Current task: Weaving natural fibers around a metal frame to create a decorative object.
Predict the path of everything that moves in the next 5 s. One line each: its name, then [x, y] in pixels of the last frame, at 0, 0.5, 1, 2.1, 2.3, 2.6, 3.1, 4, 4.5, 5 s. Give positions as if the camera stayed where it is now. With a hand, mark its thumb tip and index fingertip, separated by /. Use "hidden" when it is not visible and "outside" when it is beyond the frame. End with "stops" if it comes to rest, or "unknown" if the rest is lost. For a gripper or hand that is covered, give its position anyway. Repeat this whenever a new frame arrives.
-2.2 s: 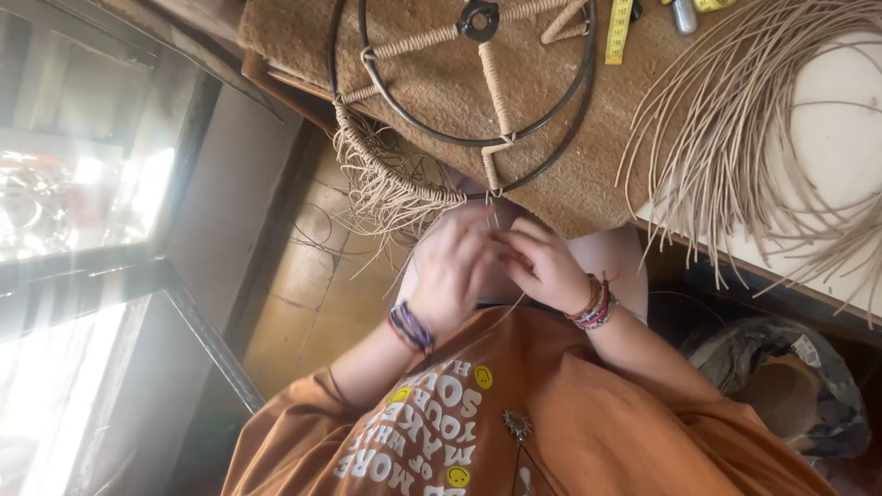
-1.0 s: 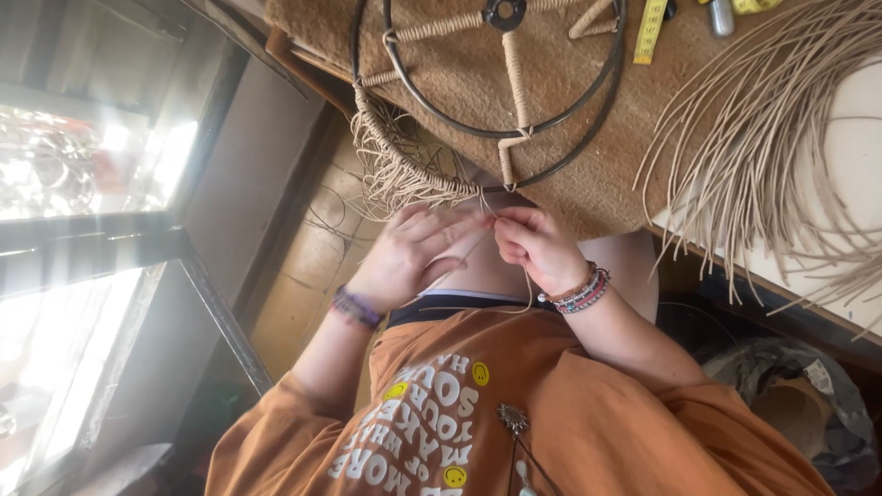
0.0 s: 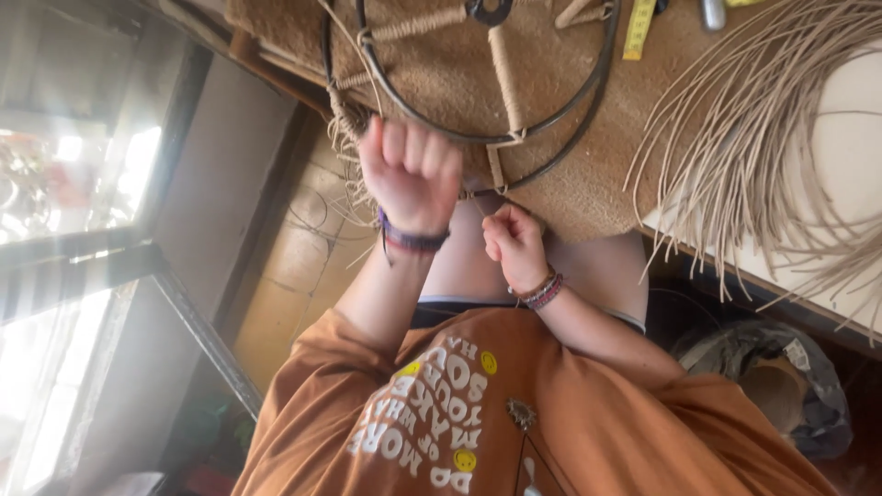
tan fiber strand: [427, 168] [516, 292] hidden hidden hidden hidden hidden hidden hidden hidden
tan fiber strand: hidden hidden [685, 223] [846, 140] [853, 213] [751, 197] [711, 315] [700, 370] [698, 245] [692, 261]
left hand: [371, 120]/[386, 166] [475, 245]/[481, 246] [437, 244]/[435, 229] [782, 141]/[803, 151] [805, 168]/[818, 186] [714, 71]/[731, 86] [670, 310]/[681, 318] [755, 321]/[788, 325] [670, 123]/[695, 138] [724, 135]/[748, 152]
right hand: [486, 216]/[493, 230] [484, 252]/[489, 279] [695, 225]/[696, 206] [850, 154]/[849, 150] [862, 226]/[825, 225] [825, 269]/[803, 263] [761, 293]/[728, 303] [711, 329]/[684, 324] [747, 358]/[719, 351] [691, 349]/[674, 363]

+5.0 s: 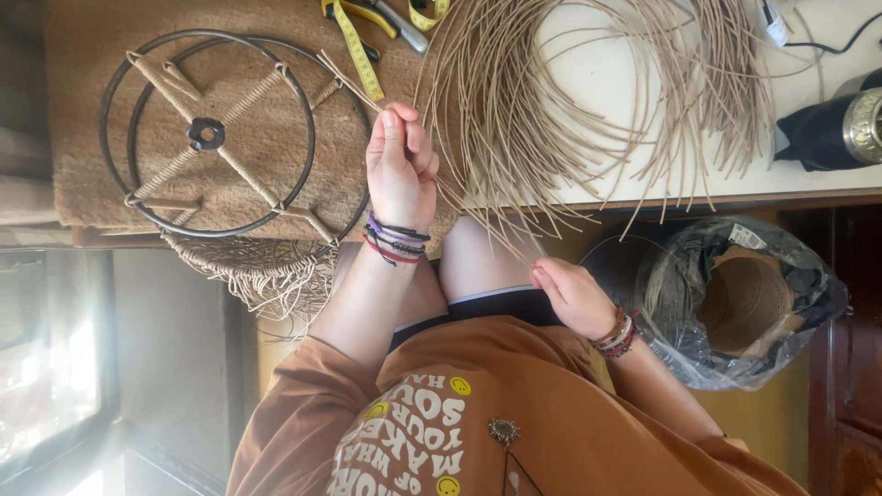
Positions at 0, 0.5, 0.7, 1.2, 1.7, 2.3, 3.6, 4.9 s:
tan fiber strand: [462, 204] [522, 329] [492, 317] [450, 314] [445, 296] [418, 275] [340, 252] [258, 324]
left hand: [382, 113]/[407, 113] [344, 264]/[377, 279] [373, 275]/[371, 248] [361, 280]/[337, 255] [361, 288]/[366, 295] [305, 250]/[289, 227] [162, 255]/[197, 276] [352, 308]/[358, 310]
right hand: [537, 268]/[537, 286] [553, 264]/[532, 266] [509, 253]/[485, 250] [321, 245]/[310, 245] [361, 264]/[349, 264] [342, 259]/[336, 256] [342, 267]/[356, 271] [493, 140]/[482, 131]

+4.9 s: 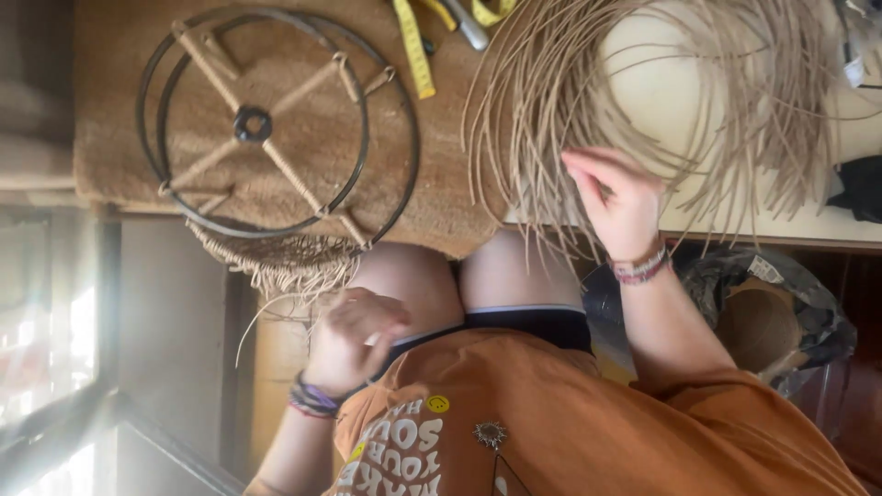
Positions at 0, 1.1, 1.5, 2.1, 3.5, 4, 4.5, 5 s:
tan fiber strand: [565, 158] [592, 127] [546, 284] [537, 280] [460, 355] [430, 342] [405, 310] [392, 299]
left hand: [405, 321]/[407, 322] [486, 92]/[509, 102] [516, 189]/[545, 173] [513, 224]/[546, 222] [393, 295]/[383, 254] [400, 282]/[379, 256] [414, 325]/[413, 332] [340, 251]/[354, 233]
right hand: [569, 166]/[560, 156] [675, 208]/[653, 211] [596, 274]/[580, 274] [564, 294]/[550, 296] [514, 273]/[489, 280] [370, 249]/[370, 248] [412, 277]/[394, 283] [381, 269]/[370, 262]

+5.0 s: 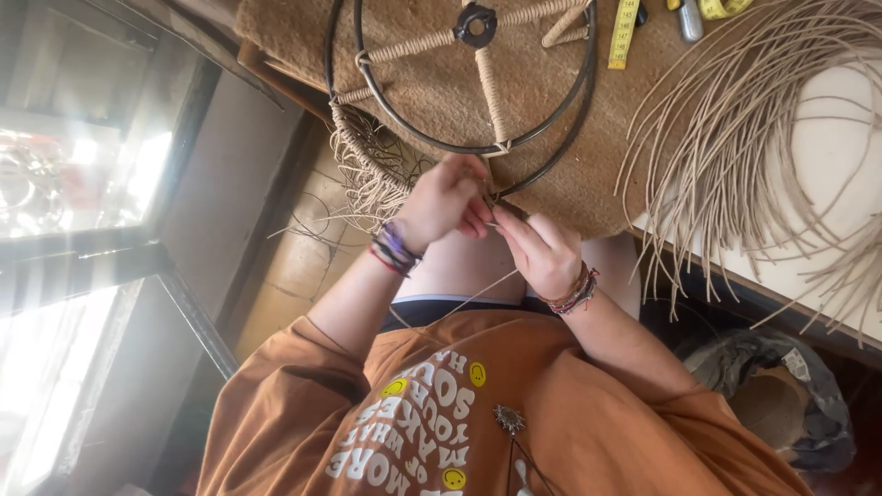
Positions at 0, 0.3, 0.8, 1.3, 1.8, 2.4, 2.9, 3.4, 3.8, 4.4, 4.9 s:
tan fiber strand: [496, 255] [487, 232] [482, 228] [448, 190] [456, 238] [338, 177] hidden hidden hidden hidden hidden
tan fiber strand: hidden hidden hidden hidden hidden hidden [754, 116] [803, 200] [772, 233] [631, 336] [658, 282]
left hand: [463, 186]/[481, 175] [441, 198]/[454, 180] [448, 229]/[463, 246] [359, 125]/[375, 168] [478, 269]/[470, 290] [404, 243]/[405, 242] [581, 284]/[586, 275] [716, 213]/[749, 183] [690, 155]/[726, 162] [593, 154]/[624, 175] [670, 249]/[694, 244]
right hand: [501, 222]/[494, 210] [498, 231]/[490, 234] [481, 231]/[473, 225] [488, 227]/[498, 240] [465, 223]/[459, 222] [565, 267]/[551, 253] [764, 122]/[761, 108] [796, 170]/[797, 137] [769, 228]/[743, 229] [744, 326]/[718, 330] [657, 310]/[631, 314]

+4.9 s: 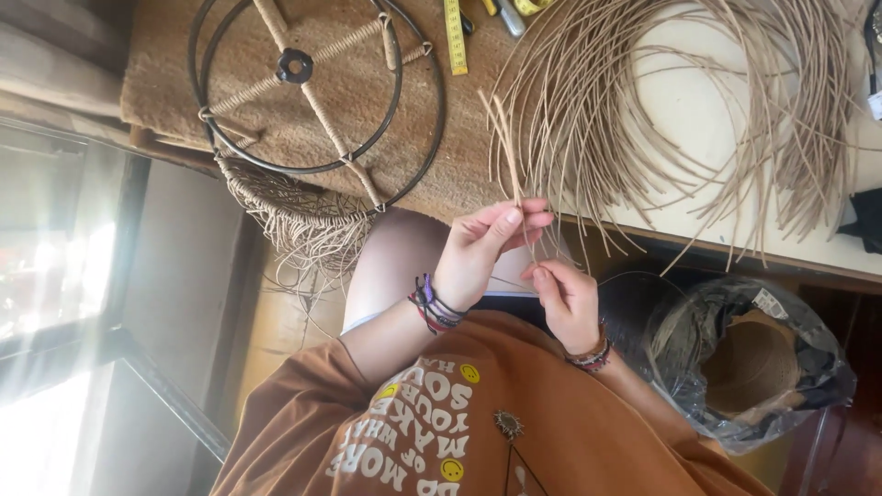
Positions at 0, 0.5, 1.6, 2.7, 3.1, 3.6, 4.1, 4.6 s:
tan fiber strand: [526, 241] [475, 217] [399, 297] [403, 263] [367, 238] [370, 256] [343, 220] [350, 217]
left hand: [516, 209]/[537, 200] [429, 153]/[453, 156] [392, 237]/[374, 215] [377, 200]/[377, 197] [324, 242]/[334, 217] [314, 276]/[322, 299] [257, 192]/[292, 232] [217, 180]/[251, 216]
right hand: [539, 268]/[523, 278] [551, 273]/[530, 277] [426, 209]/[409, 187] [387, 216]/[379, 205] [385, 239]/[376, 247] [384, 233]/[376, 243] [382, 231]/[385, 235] [396, 225]/[406, 230]

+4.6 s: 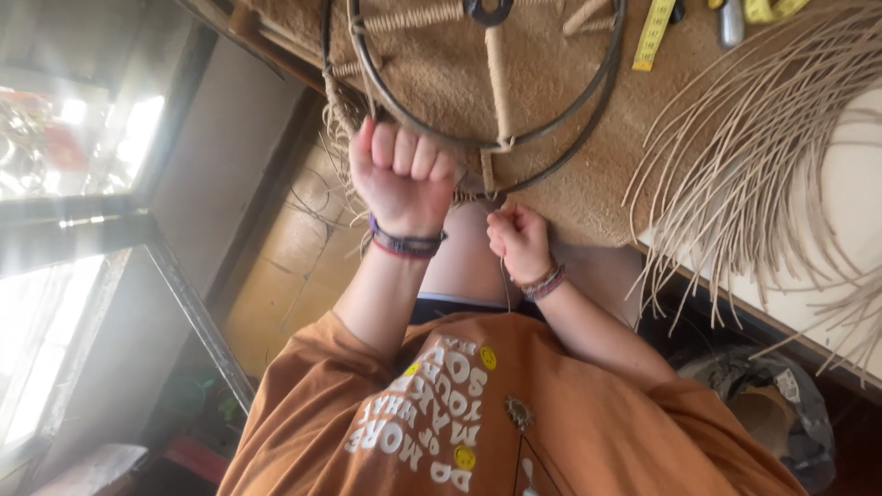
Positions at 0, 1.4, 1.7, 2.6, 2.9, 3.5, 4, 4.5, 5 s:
round metal frame with woven fiber: [474, 52] [480, 61] [482, 56] [506, 42] [504, 46] [503, 55] [554, 40] stops
tan fiber strand: [462, 196] [447, 289] [464, 294] [493, 306] [458, 274] hidden hidden hidden hidden
tan fiber strand: hidden hidden hidden hidden hidden hidden hidden [808, 194] [813, 217]
left hand: [363, 122]/[381, 171] [485, 217]/[483, 200] [486, 198]/[481, 186] [493, 198]/[477, 186] [445, 158]/[448, 143] [451, 247]/[460, 224] [650, 266]/[675, 252] [741, 267]/[757, 276] [749, 245]/[768, 221]
right hand: [493, 212]/[501, 221] [502, 191]/[510, 186] [499, 191]/[508, 186] [485, 208]/[491, 171] [486, 218]/[495, 173] [509, 202]/[500, 176] [721, 242]/[725, 221] [825, 199]/[798, 190] outside/[804, 236]

